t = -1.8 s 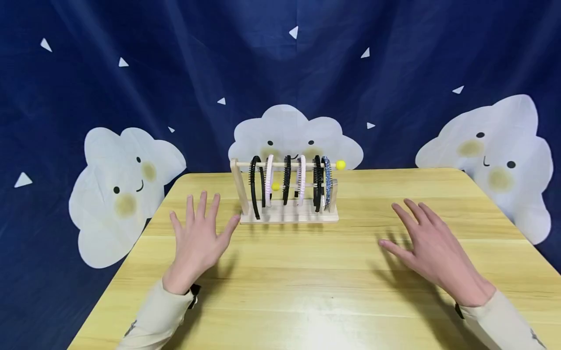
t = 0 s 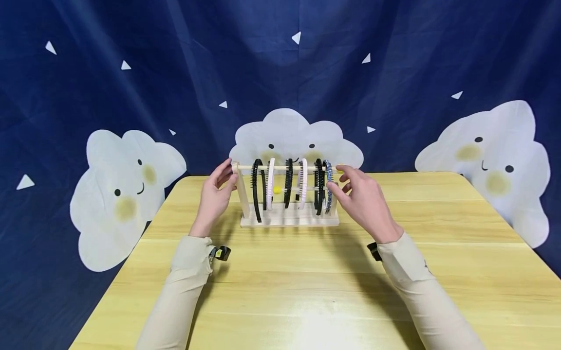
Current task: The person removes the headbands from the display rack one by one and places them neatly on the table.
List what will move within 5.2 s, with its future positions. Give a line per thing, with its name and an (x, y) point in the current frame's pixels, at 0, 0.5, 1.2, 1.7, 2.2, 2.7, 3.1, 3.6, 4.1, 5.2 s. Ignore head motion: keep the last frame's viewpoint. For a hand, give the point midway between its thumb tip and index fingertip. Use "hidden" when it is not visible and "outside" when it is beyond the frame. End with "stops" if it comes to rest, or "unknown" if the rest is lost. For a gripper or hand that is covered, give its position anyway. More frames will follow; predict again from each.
blue patterned headband: (329, 184) (329, 183) (329, 182) (330, 181) (331, 180) (332, 181) (334, 181) (336, 181) (337, 174) (351, 166)
right hand: (330, 176) (328, 177) (328, 178) (329, 178) (329, 179) (331, 199) (331, 211) (333, 212) (335, 201) (350, 187)

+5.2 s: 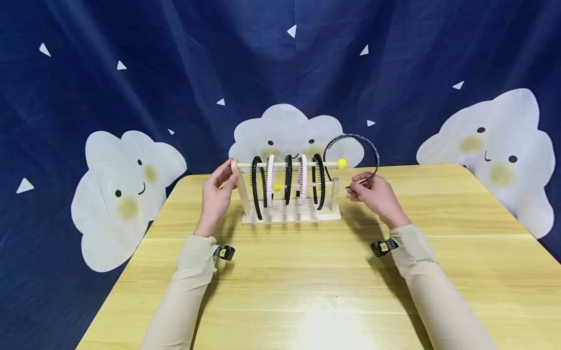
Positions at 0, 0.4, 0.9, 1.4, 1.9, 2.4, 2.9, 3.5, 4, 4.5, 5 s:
blue patterned headband: (352, 161) (364, 157) (375, 156) (371, 169) (369, 178) (364, 186) (365, 189) (365, 188) (363, 185) stops
right hand: (351, 182) (355, 180) (360, 180) (360, 189) (359, 193) (355, 197) (356, 198) (353, 197) (355, 194) (379, 184) (377, 186)

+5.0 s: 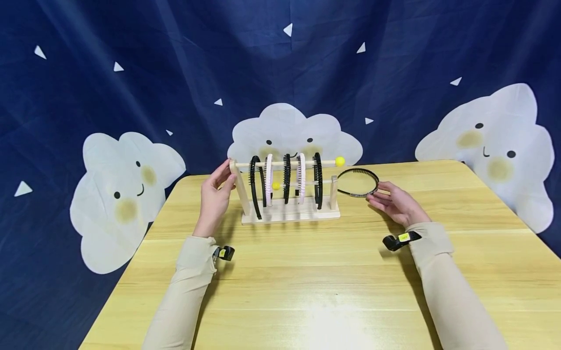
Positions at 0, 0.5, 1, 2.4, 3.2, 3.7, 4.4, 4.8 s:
black toothed headband: (318, 180) (318, 180) (318, 180) (323, 176) (338, 165) (355, 153) (374, 156) (378, 177)
right hand: (376, 184) (359, 163) (326, 171) (330, 170) (352, 157) (374, 148) (398, 160) (401, 185)

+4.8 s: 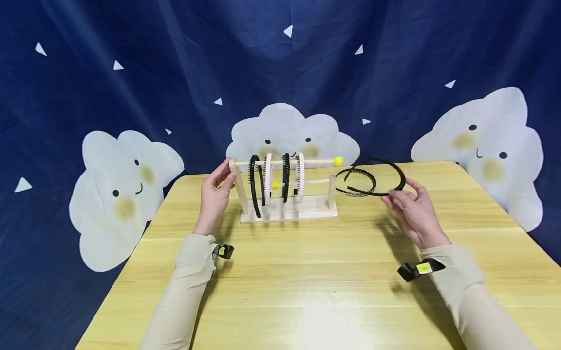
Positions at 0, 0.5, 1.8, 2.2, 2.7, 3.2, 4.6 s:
black toothed headband: (375, 177) (369, 195) (363, 206) stops
right hand: (397, 185) (389, 206) (381, 215) (383, 214) (383, 214) (380, 214) (378, 207)

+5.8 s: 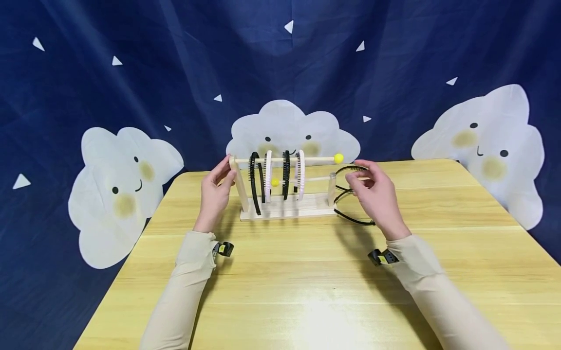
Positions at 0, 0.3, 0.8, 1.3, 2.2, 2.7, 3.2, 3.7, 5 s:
pale pink toothed headband: (301, 174) (301, 174) (301, 174) (301, 174) (301, 173) (302, 173) (310, 171) (321, 165) (355, 146)
right hand: (348, 168) (330, 168) (311, 164) (300, 168) (298, 166) (302, 166) (314, 164) (332, 155) (377, 140)

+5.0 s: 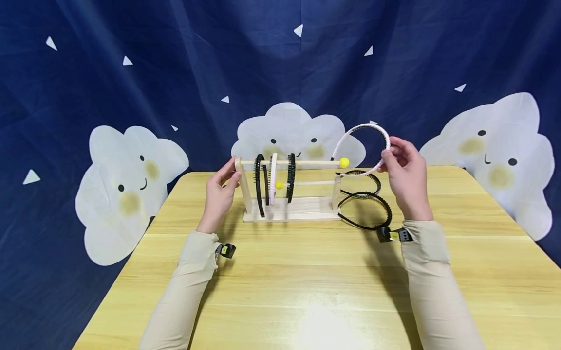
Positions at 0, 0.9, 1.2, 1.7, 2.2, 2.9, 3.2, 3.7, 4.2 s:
pale pink toothed headband: (361, 150) (406, 146) (421, 150) (419, 163) (415, 174) (410, 183) (409, 184) (407, 188) (404, 187)
right hand: (384, 144) (432, 146) (448, 152) (443, 167) (438, 176) (434, 186) (433, 188) (430, 190) (431, 192)

